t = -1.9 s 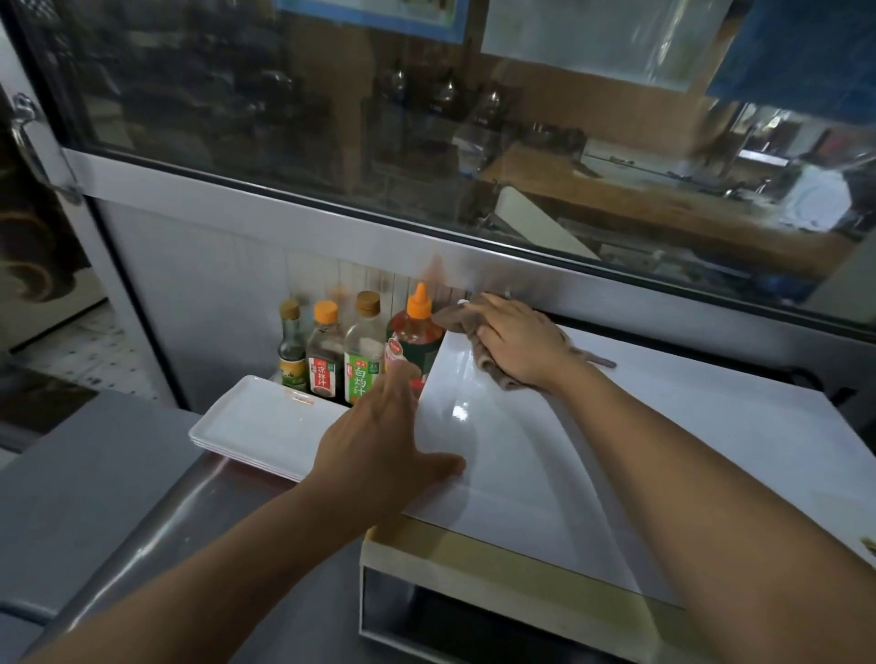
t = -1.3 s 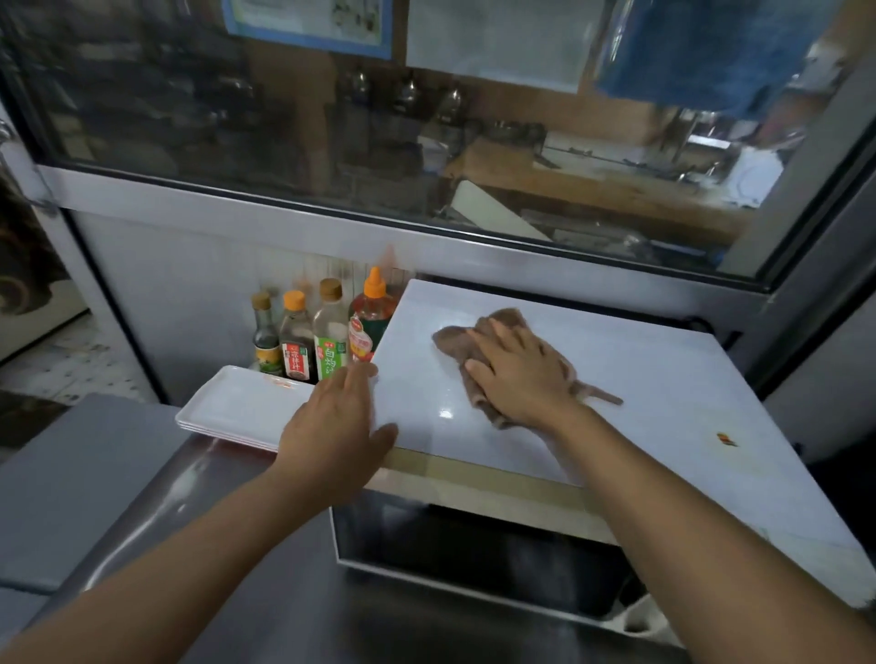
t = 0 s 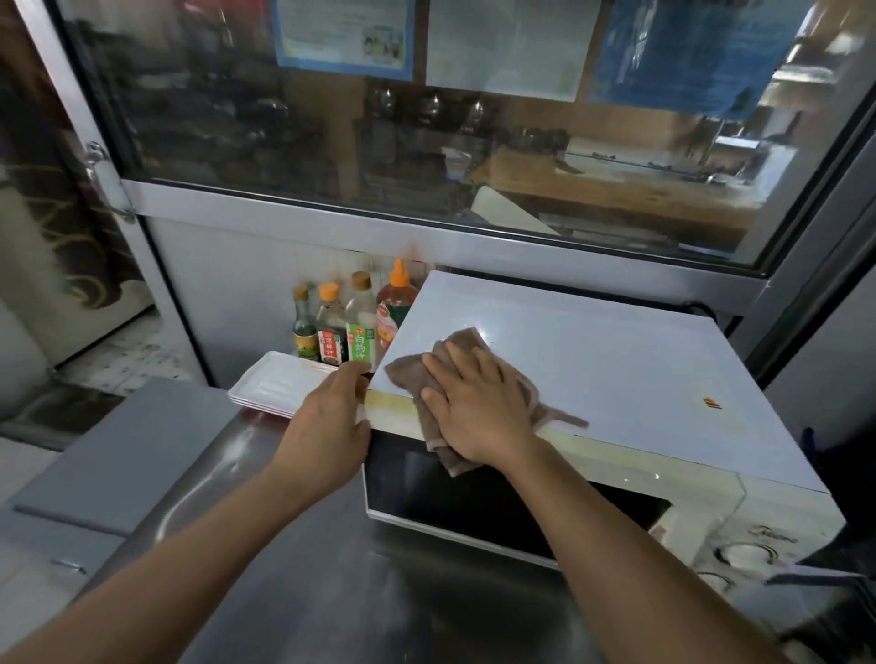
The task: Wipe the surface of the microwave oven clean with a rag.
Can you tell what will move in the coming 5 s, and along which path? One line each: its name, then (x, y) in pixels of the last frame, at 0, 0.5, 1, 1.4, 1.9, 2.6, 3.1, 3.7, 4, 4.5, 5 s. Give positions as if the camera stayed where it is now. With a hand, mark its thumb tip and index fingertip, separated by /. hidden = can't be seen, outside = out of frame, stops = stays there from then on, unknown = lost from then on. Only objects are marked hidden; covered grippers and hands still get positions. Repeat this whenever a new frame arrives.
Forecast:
brown cloth rag: (458, 397) (605, 407) (598, 423) (605, 425) (688, 403) (700, 366) (688, 350) (715, 387) (694, 339) (698, 333) (615, 316)
left hand: (362, 415)/(369, 365) (453, 416)/(460, 385) (552, 390)/(529, 389) (564, 383)/(553, 385) (626, 376)/(628, 353) (674, 364)/(666, 338) (594, 318)/(591, 305) (591, 315)/(584, 306) (589, 316)/(581, 312) (592, 317)/(584, 307) (532, 311)/(531, 296)
right hand: (426, 383)/(424, 347) (574, 388)/(582, 354) (632, 392)/(659, 399) (641, 410)/(650, 395) (737, 405)/(733, 366) (733, 317)/(739, 300) (672, 349)/(689, 316) (721, 357)/(722, 353) (700, 324)/(701, 318) (696, 325)/(694, 307) (609, 317)/(610, 291)

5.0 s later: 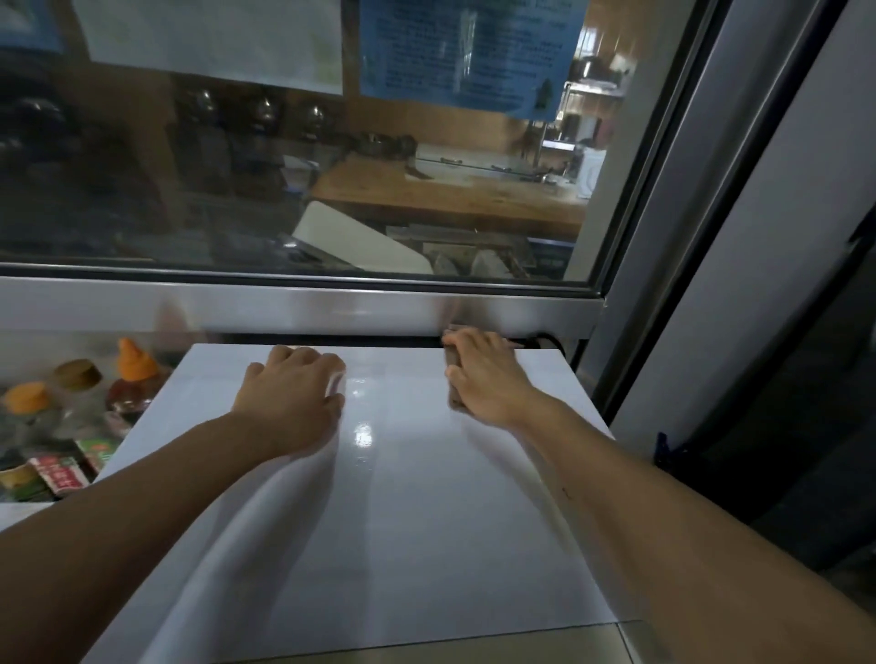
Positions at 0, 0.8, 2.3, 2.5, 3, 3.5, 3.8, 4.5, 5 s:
brown cloth rag: (456, 367) (363, 377) (297, 368) (196, 366) (143, 446) (121, 447) (104, 533) (284, 457) (364, 494)
left hand: (343, 389)/(343, 363) (269, 397)/(274, 367) (137, 456)/(169, 415) (140, 453)/(169, 416) (76, 467)/(57, 454) (15, 504)/(16, 466) (2, 531)/outside (97, 547)/(131, 495) (251, 517)/(270, 483)
right hand: (449, 371)/(447, 335) (353, 379)/(365, 349) (289, 358)/(287, 331) (173, 350)/(183, 334) (155, 453)/(114, 443) (123, 437)/(106, 461) (144, 529)/(62, 530) (300, 462)/(261, 430) (383, 500)/(340, 464)

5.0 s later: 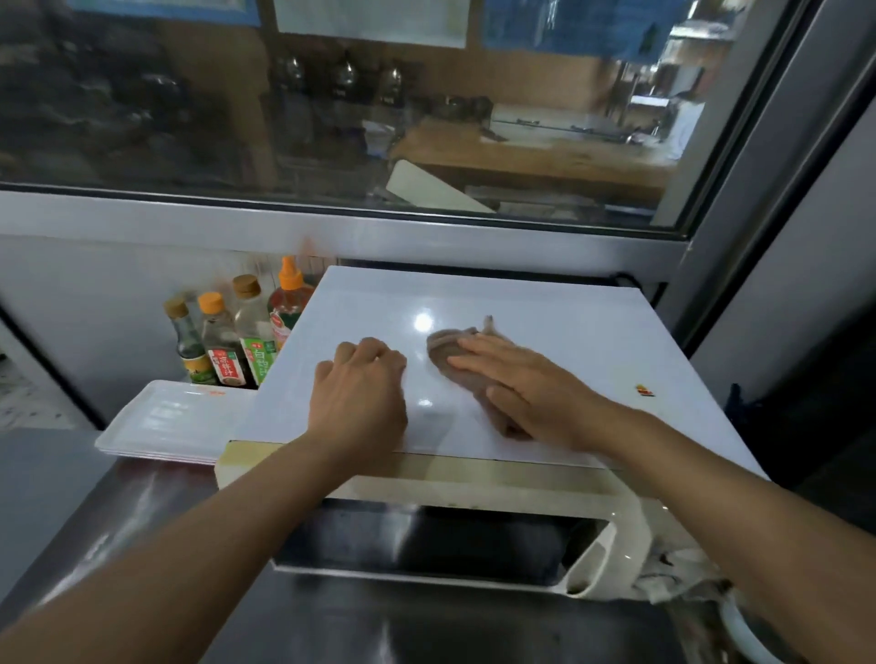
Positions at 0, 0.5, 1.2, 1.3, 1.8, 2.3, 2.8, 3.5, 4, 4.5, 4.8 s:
brown cloth rag: (472, 372) (552, 383) (674, 413) (667, 384) (700, 452) (593, 433) (580, 454) (458, 433) (271, 425) (276, 368) (266, 356)
left hand: (392, 376)/(401, 359) (478, 391)/(481, 372) (500, 418)/(508, 407) (493, 431)/(505, 417) (472, 444)/(484, 412) (377, 433)/(391, 401) (296, 435)/(317, 400) (243, 438)/(259, 400) (194, 432)/(218, 402) (160, 430)/(189, 402) (150, 448)/(175, 419)
right hand: (487, 377)/(454, 349) (567, 393)/(533, 358) (696, 421)/(652, 375) (680, 389)/(649, 350) (707, 461)/(688, 396) (567, 488)/(568, 397) (567, 515)/(564, 404) (439, 496)/(444, 386) (260, 479)/(254, 383) (244, 395)/(259, 354) (247, 386)/(255, 378)

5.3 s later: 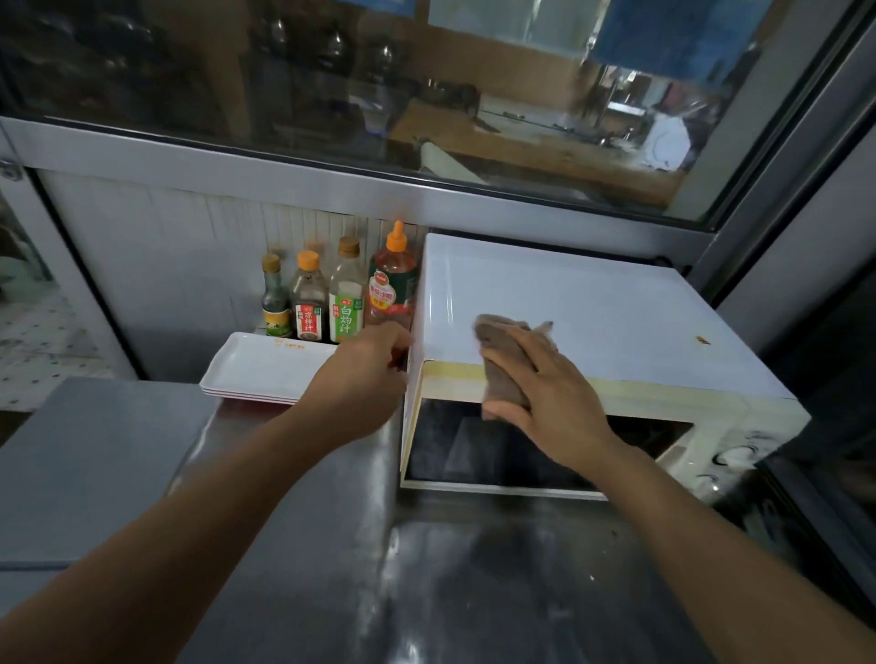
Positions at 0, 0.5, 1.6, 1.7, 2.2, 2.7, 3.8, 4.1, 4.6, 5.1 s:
brown cloth rag: (501, 363) (490, 360) (789, 429) (779, 438) (775, 436) (795, 433) (709, 447) (715, 443) (692, 471) (700, 449)
left hand: (397, 365)/(412, 340) (434, 380)/(451, 343) (652, 423)/(670, 392) (657, 423)/(671, 391) (662, 433)/(664, 392) (647, 430)/(674, 389) (638, 419)/(682, 387) (647, 421)/(680, 386) stops
right hand: (487, 408)/(486, 346) (467, 391)/(483, 330) (785, 425)/(796, 388) (780, 433)/(783, 399) (772, 427)/(774, 402) (746, 434)/(811, 432) (647, 450)/(715, 445) (675, 444)/(702, 434) (656, 464)/(692, 467) (678, 441)/(700, 445)

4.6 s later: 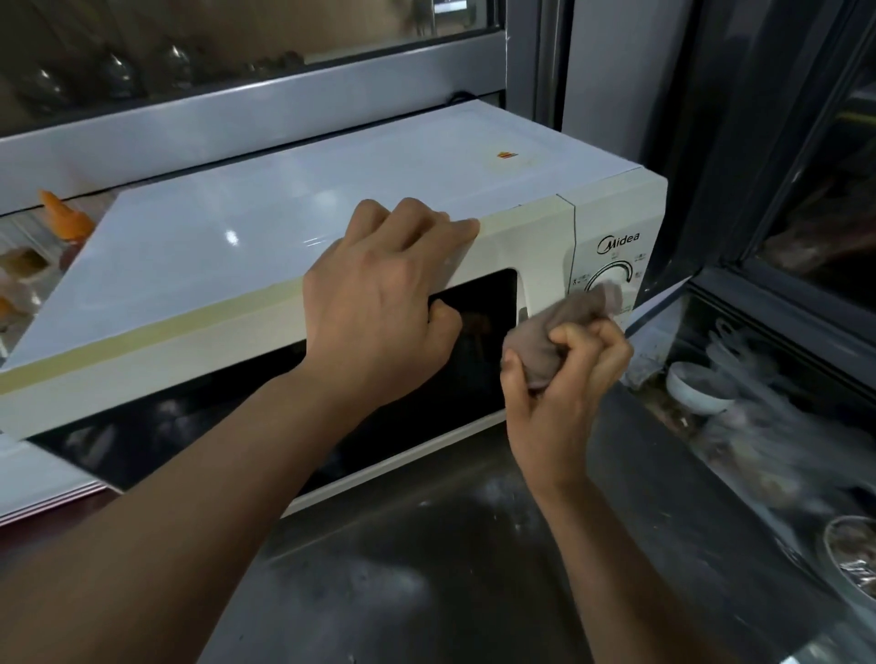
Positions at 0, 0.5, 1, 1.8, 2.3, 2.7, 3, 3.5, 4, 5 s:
brown cloth rag: (554, 335) (549, 301) (547, 377) (567, 254) (657, 249) (659, 262) (640, 309) (596, 326) (592, 331) (634, 337)
left hand: (433, 297)/(462, 222) (434, 296)/(460, 220) (436, 298)/(462, 222) (432, 311)/(459, 231) (430, 307)/(461, 230) (436, 298)/(457, 232) (438, 302)/(453, 235) (443, 308)/(451, 236) (445, 310)/(452, 234) (442, 321)/(449, 227)
right hand: (511, 349)/(548, 329) (515, 304)/(550, 295) (511, 380)/(548, 379) (561, 285)/(572, 235) (664, 238)/(687, 217) (655, 253)/(686, 229) (647, 302)/(664, 284) (580, 332)/(587, 333) (583, 342)/(580, 316) (625, 338)/(632, 316)

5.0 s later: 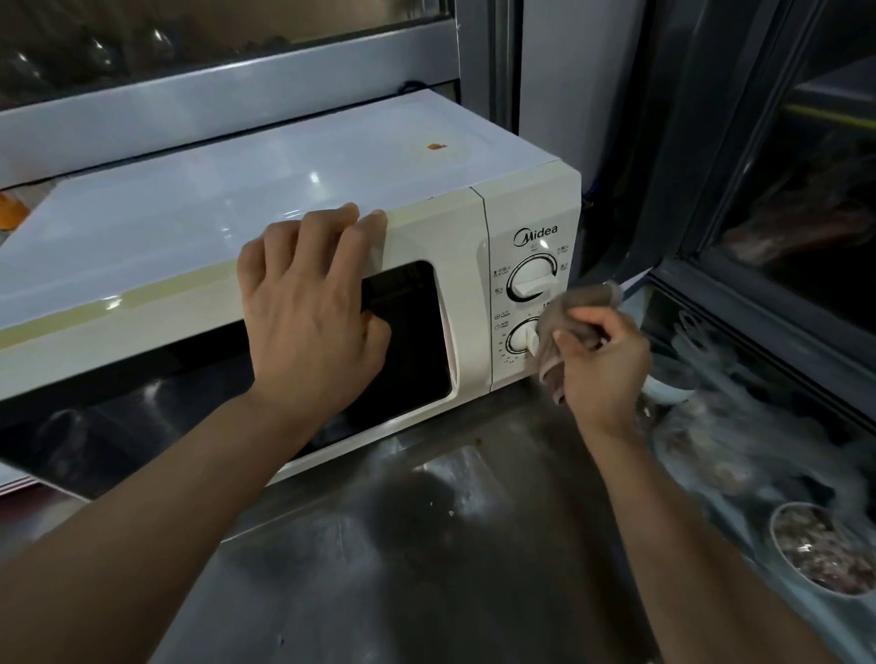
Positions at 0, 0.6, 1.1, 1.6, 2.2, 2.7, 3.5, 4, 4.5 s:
brown cloth rag: (567, 329) (533, 387) (526, 387) (453, 418) (428, 423) (434, 423) (327, 467) (365, 446) (376, 446)
left hand: (359, 313)/(362, 219) (365, 308)/(361, 220) (361, 314)/(367, 218) (250, 359)/(244, 245) (202, 396)/(179, 273) (189, 401)/(175, 276) (99, 390)/(85, 273) outside outside
right hand: (559, 329)/(566, 308) (534, 376)/(542, 367) (543, 378)/(540, 367) (461, 402)/(474, 398) (430, 401)/(446, 407) (452, 406)/(455, 402) (346, 442)/(355, 443) (379, 431)/(393, 428) (380, 428)/(392, 423)

